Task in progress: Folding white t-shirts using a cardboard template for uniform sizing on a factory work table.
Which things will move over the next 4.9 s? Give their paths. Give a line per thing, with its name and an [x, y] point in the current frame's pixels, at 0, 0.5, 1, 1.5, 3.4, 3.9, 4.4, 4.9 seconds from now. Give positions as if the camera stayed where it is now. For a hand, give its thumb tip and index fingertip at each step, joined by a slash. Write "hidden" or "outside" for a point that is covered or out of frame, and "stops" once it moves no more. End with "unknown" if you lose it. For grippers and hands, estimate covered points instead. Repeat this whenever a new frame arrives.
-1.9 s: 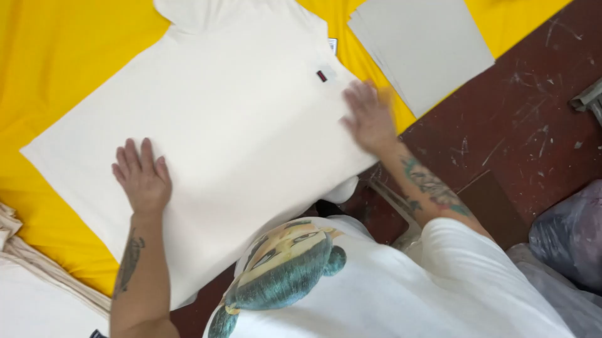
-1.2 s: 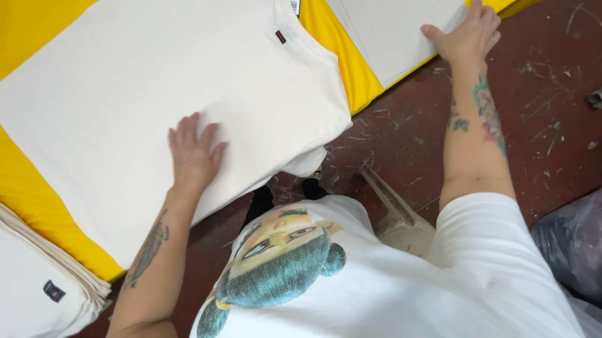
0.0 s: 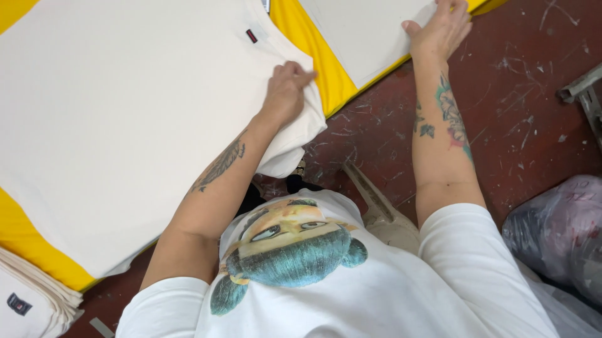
cream white t-shirt: [141, 108] [135, 124] [141, 121] [135, 111] [104, 123] [113, 123] [95, 116] [130, 100]
left hand: [298, 89]/[315, 75] [230, 148]/[236, 141] [25, 206]/[28, 198] [8, 134]/outside outside unknown
right hand: [404, 22]/outside [308, 71]/[307, 67] [310, 60]/[313, 63] [352, 46]/[343, 50] [231, 96]/[247, 71] [271, 94]/[287, 77] [307, 80]/[320, 72] [301, 75]/[308, 65]

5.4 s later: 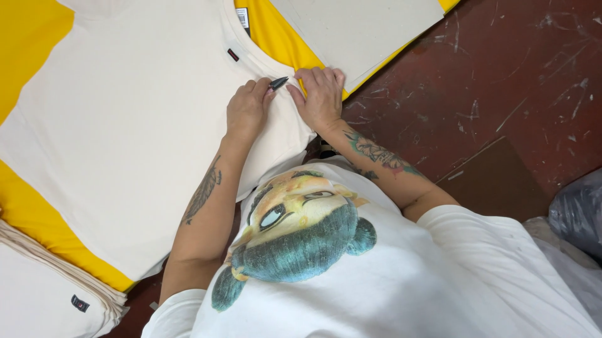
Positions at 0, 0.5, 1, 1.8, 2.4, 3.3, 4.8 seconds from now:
cream white t-shirt: [141, 117] [139, 124] [131, 119] [125, 117] [127, 128] [127, 128] [86, 89]
grey cardboard template sheet: [357, 26] [357, 26] [357, 26] [357, 26] [346, 3] outside [228, 92]
pink thread snips with black blades: [274, 85] [273, 87] [269, 81] [255, 36] hidden hidden outside
left hand: [272, 92]/[267, 84] [268, 93]/[265, 87] [266, 88]/[264, 82] [256, 44]/[255, 43] [314, 51]/[302, 38] [318, 20]/[317, 17] outside
right hand: [289, 86]/[297, 77] [288, 83]/[294, 80] [289, 82]/[293, 79] [290, 84]/[292, 78] [381, 7]/outside outside [227, 5]/outside

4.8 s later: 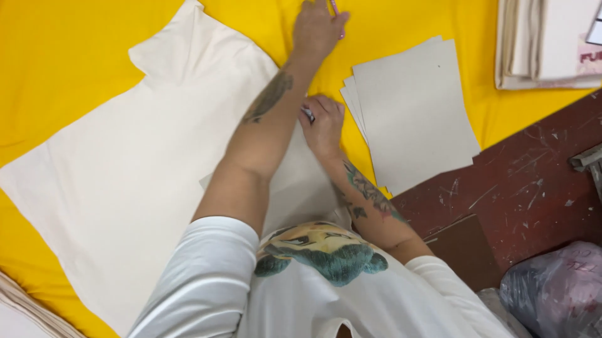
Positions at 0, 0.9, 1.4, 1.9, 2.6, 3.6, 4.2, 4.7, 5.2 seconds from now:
cream white t-shirt: [160, 178] [162, 166] [167, 154] [167, 179] [201, 194] [188, 191] [161, 180] [161, 180] [174, 169]
grey cardboard template sheet: [287, 188] [287, 188] [287, 188] [287, 188] [283, 174] [277, 172] [274, 169] [265, 163] [249, 224]
pink thread snips with black blades: [337, 14] [268, 87] [286, 94] hidden hidden hidden hidden hidden hidden
left hand: [341, 15]/outside [258, 103]/[264, 85] [282, 98]/[284, 86] unknown
right hand: [299, 108]/[301, 103] [306, 92]/[306, 95] [305, 92]/[306, 95] [414, 148]/[417, 140] [347, 230]/[361, 216] [347, 230]/[356, 226] [284, 231]/[286, 223] [255, 172]/[262, 149] [252, 175]/[259, 140]

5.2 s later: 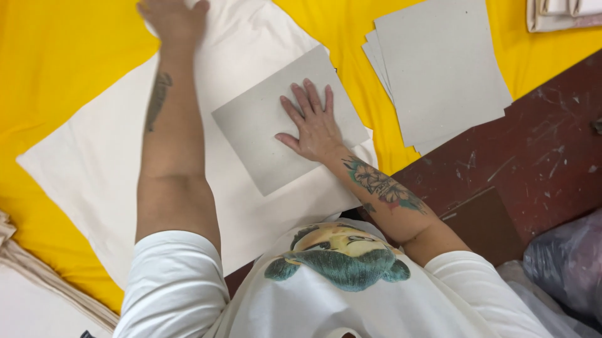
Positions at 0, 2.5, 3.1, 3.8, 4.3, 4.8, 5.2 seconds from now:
cream white t-shirt: [193, 146] [196, 200] [210, 196] [228, 193] [222, 200] stops
right hand: [275, 136]/[281, 97] [288, 126]/[297, 106] [299, 127]/[312, 109] [309, 116]/[322, 93] [314, 118]/[314, 118] [319, 120]/[322, 118] [327, 119]/[318, 120]

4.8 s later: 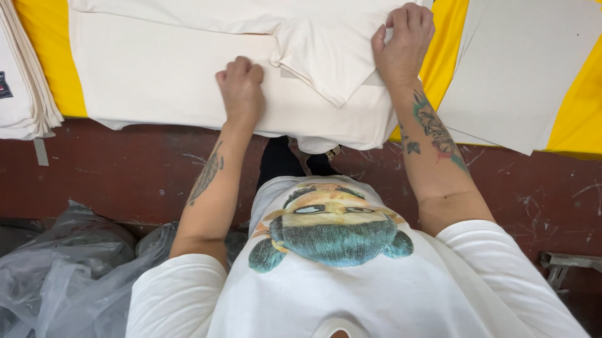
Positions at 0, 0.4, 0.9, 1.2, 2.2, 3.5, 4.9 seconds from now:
cream white t-shirt: [235, 42] [239, 42] [246, 43] [255, 27] [249, 25] stops
pink thread snips with black blades: hidden hidden hidden hidden hidden outside [109, 8]
left hand: [252, 80]/[258, 82] [252, 102]/[262, 105] [304, 147]/[312, 138] [299, 2]/[317, 14] [64, 4]/[71, 1] outside outside
right hand: [385, 29]/[391, 24] [391, 35]/[385, 25] [395, 32]/[381, 27] [401, 28]/[391, 22] [380, 10]/[390, 13] [384, 11]/[393, 9] [373, 10]/[387, 11]

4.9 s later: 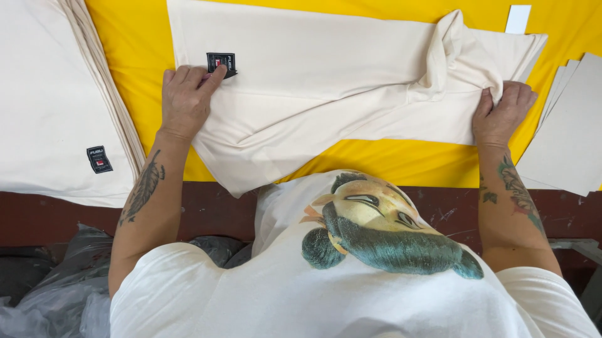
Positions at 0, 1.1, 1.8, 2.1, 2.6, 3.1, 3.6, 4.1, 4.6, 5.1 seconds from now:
cream white t-shirt: [343, 84] [352, 85] [349, 79] [346, 82] [356, 75] stops
pink thread snips with black blades: [214, 71] [138, 54] [138, 54] [138, 54] [138, 54] [138, 54] [147, 38] [354, 55] [417, 78] [423, 73]
left hand: [202, 76]/[223, 68] [210, 143]/[192, 127] [186, 88]/[171, 70] [218, 171]/[204, 180] [162, 75]/[147, 59] [171, 106]/[165, 105] [140, 47]/[125, 28] [335, 63]/[353, 41] [406, 78]/[424, 70] [409, 76]/[425, 70]
right hand: [491, 86]/[501, 87] [495, 86]/[502, 88] [497, 85]/[505, 83] [503, 84]/[506, 81] [505, 83]/[507, 81] [506, 85]/[511, 83] [433, 90]/[447, 80] [421, 88]/[421, 83] [420, 89]/[414, 83] [419, 89]/[414, 84]

